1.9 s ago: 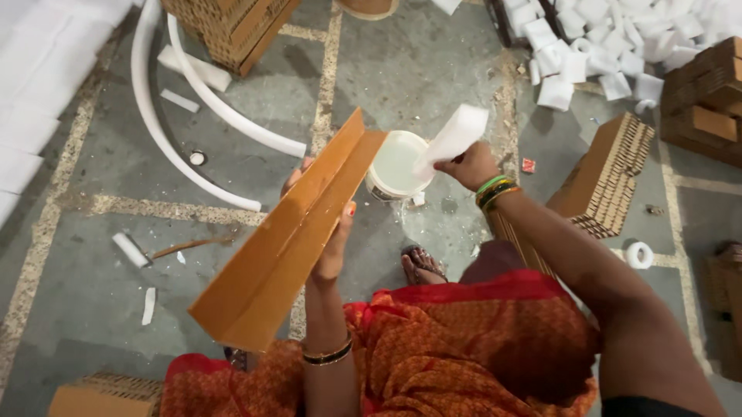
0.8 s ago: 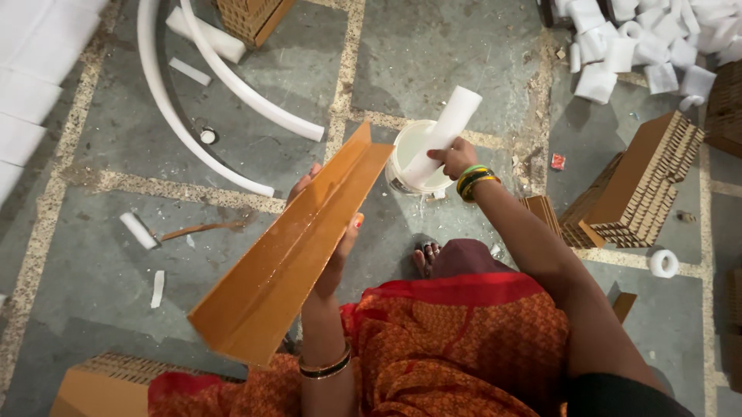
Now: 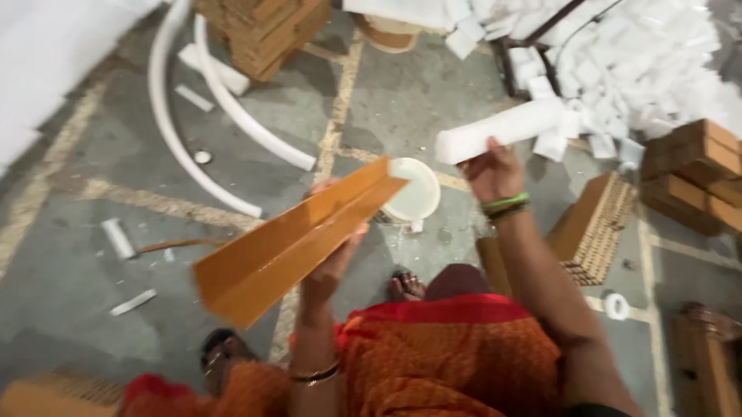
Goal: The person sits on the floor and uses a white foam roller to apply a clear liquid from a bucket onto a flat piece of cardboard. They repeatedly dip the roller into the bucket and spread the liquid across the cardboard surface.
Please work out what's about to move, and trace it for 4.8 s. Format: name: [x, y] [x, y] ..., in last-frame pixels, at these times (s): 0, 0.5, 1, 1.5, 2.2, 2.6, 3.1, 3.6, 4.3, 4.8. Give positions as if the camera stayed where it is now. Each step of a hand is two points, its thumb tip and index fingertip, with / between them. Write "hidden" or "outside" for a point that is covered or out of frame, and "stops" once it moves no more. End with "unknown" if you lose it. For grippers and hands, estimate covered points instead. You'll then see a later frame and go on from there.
brown L-shaped cardboard piece: [296, 241] [379, 245] [399, 273] [411, 279] [411, 275] [406, 274] [397, 268] [412, 264] [401, 266] [439, 261]
white foam applicator strip: [499, 131] [582, 286] [576, 264] [528, 286] [566, 230] [535, 283] [479, 302] [534, 251] [513, 300] [503, 354]
left hand: [360, 228]/[339, 193] [421, 260]/[413, 190] [414, 289]/[422, 232] [428, 272]/[426, 226] [430, 260]/[435, 219] [422, 242]/[427, 211] [419, 242]/[422, 209] [451, 251]/[430, 211] [435, 253]/[422, 206] [470, 282]/[462, 217]
right hand: [492, 135]/[480, 124] [531, 262]/[544, 231] [538, 261]/[542, 233] [498, 265]/[502, 241] [534, 215]/[526, 197] [494, 271]/[483, 256] [474, 287]/[469, 263] [491, 241]/[492, 217] [481, 282]/[481, 260] [469, 316]/[457, 293]

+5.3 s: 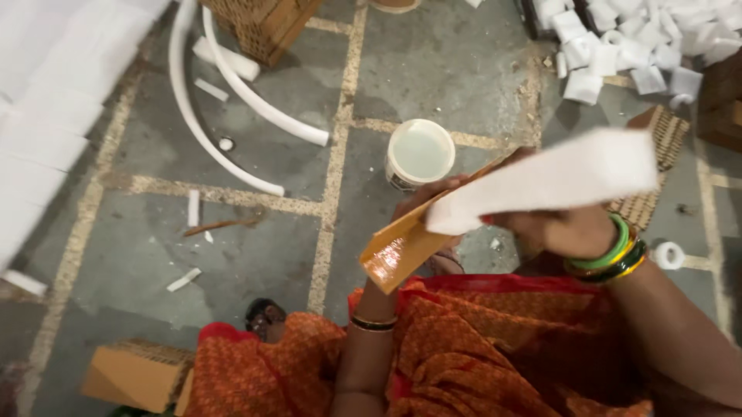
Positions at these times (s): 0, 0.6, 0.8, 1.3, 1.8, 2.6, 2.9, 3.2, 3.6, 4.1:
brown L-shaped cardboard piece: [415, 232] [391, 295] [410, 242] [410, 260] [414, 247] [399, 214] [378, 207] [360, 195] [367, 184] [365, 194]
white foam applicator strip: [543, 180] [471, 189] [485, 207] [494, 169] [522, 121] [643, 93] [559, 197] [562, 173] [580, 152] [542, 197]
left hand: [470, 255]/[455, 172] [455, 215]/[448, 168] [460, 227]/[446, 175] [452, 214]/[447, 173] [467, 223]/[444, 183] [440, 228]/[418, 178] [427, 209]/[401, 165] [399, 204]/[368, 162] [394, 197]/[361, 156] [409, 203]/[378, 159]
right hand: [500, 223]/[490, 190] [451, 237]/[435, 202] [449, 263]/[441, 217] [462, 207]/[467, 171] [495, 159]/[512, 137] [579, 118]/[601, 98] [506, 178]/[507, 157] [526, 163]/[530, 134] [551, 138]/[557, 116] [503, 178]/[509, 151]

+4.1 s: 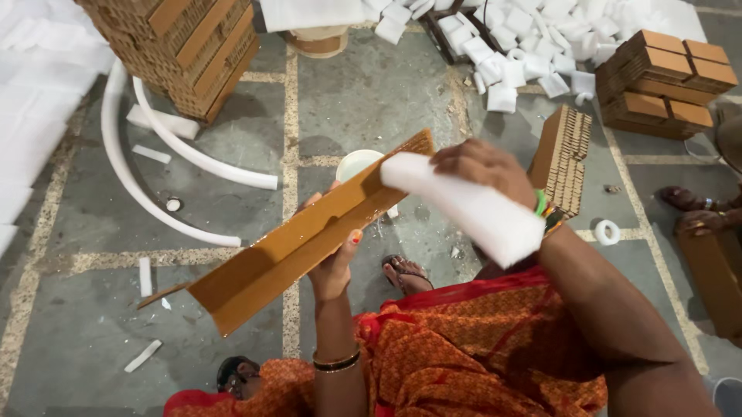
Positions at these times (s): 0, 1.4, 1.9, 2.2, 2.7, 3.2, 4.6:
brown L-shaped cardboard piece: [313, 232] [291, 229] [271, 242] [274, 235] [292, 222] [315, 213] [349, 199]
white foam applicator strip: [464, 205] [488, 157] [448, 203] [445, 200] [432, 195] [425, 208] [425, 208]
left hand: [358, 232]/[321, 195] [312, 244]/[271, 211] [302, 246]/[260, 221] [307, 240]/[269, 217] [321, 228]/[291, 200] [368, 210]/[328, 178] [401, 243]/[376, 192]
right hand: [437, 193]/[436, 168] [470, 171]/[476, 154] [434, 219]/[443, 207] [432, 216]/[441, 206] [424, 216]/[437, 193] [499, 166]/[510, 134] [411, 242]/[396, 186]

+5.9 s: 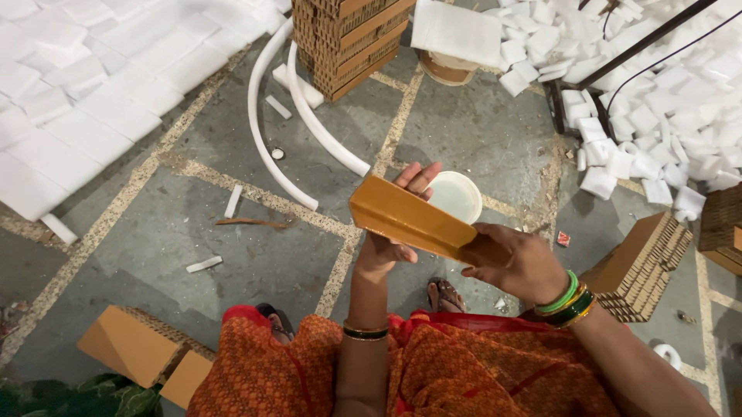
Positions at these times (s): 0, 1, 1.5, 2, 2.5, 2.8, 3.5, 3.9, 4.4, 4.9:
brown L-shaped cardboard piece: [420, 222] [430, 228] [449, 232] [465, 241] [464, 243] [461, 242] [525, 211] [546, 210] [533, 210] [536, 205]
left hand: [414, 260]/[414, 164] [443, 256]/[443, 208] [479, 268]/[476, 245] [471, 273]/[474, 215] [474, 269]/[475, 221] [478, 265]/[476, 226] [474, 284]/[466, 193] [490, 282]/[487, 237] [498, 281]/[499, 247] [501, 280]/[500, 247]
right hand: [468, 274]/[476, 224] [469, 293]/[474, 229] [462, 290]/[468, 228] [472, 280]/[478, 234] [470, 279]/[475, 235] [472, 276]/[478, 236] [507, 246]/[514, 205] [524, 251]/[529, 193] [502, 262]/[498, 208] [502, 261]/[503, 234]

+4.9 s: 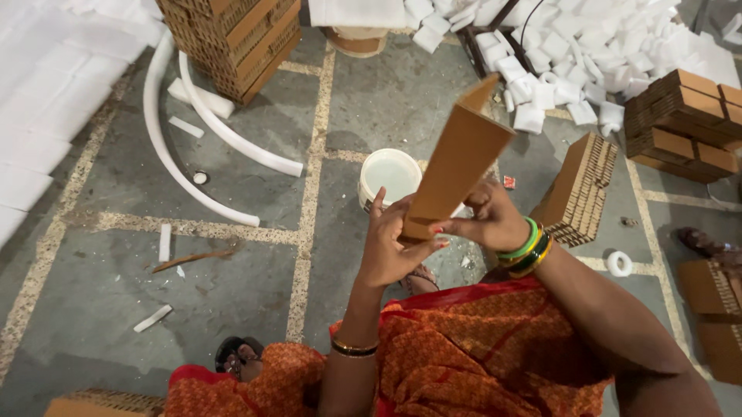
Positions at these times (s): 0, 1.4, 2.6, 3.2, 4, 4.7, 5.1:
brown L-shaped cardboard piece: [457, 164] [465, 136] [484, 115] [487, 103] [475, 126] [497, 118] [518, 113]
left hand: [445, 247]/[436, 215] [438, 240]/[429, 218] [439, 235]/[430, 212] [440, 246]/[430, 214] [444, 250]/[438, 224] [443, 244]/[419, 180] [435, 246]/[414, 182]
right hand: [437, 231]/[431, 204] [435, 228]/[429, 201] [434, 228]/[429, 201] [446, 211]/[446, 187] [456, 203]/[454, 179] [464, 187]/[463, 161] [480, 182]/[470, 142]

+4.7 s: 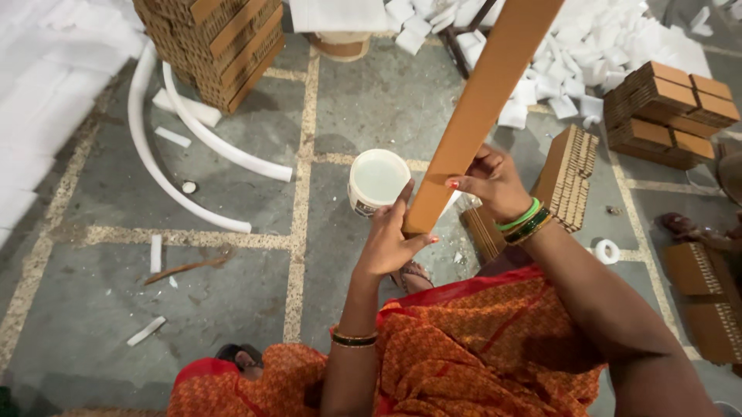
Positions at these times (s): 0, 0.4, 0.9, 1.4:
brown L-shaped cardboard piece: [481, 114] [502, 107] [476, 124] [433, 180]
left hand: [435, 239]/[409, 178] [428, 243]/[404, 180] [440, 253]/[408, 186] [356, 216]/[313, 175]
right hand: [453, 182]/[450, 157] [468, 176]/[456, 137] [463, 189]/[463, 162] [470, 198]/[471, 160]

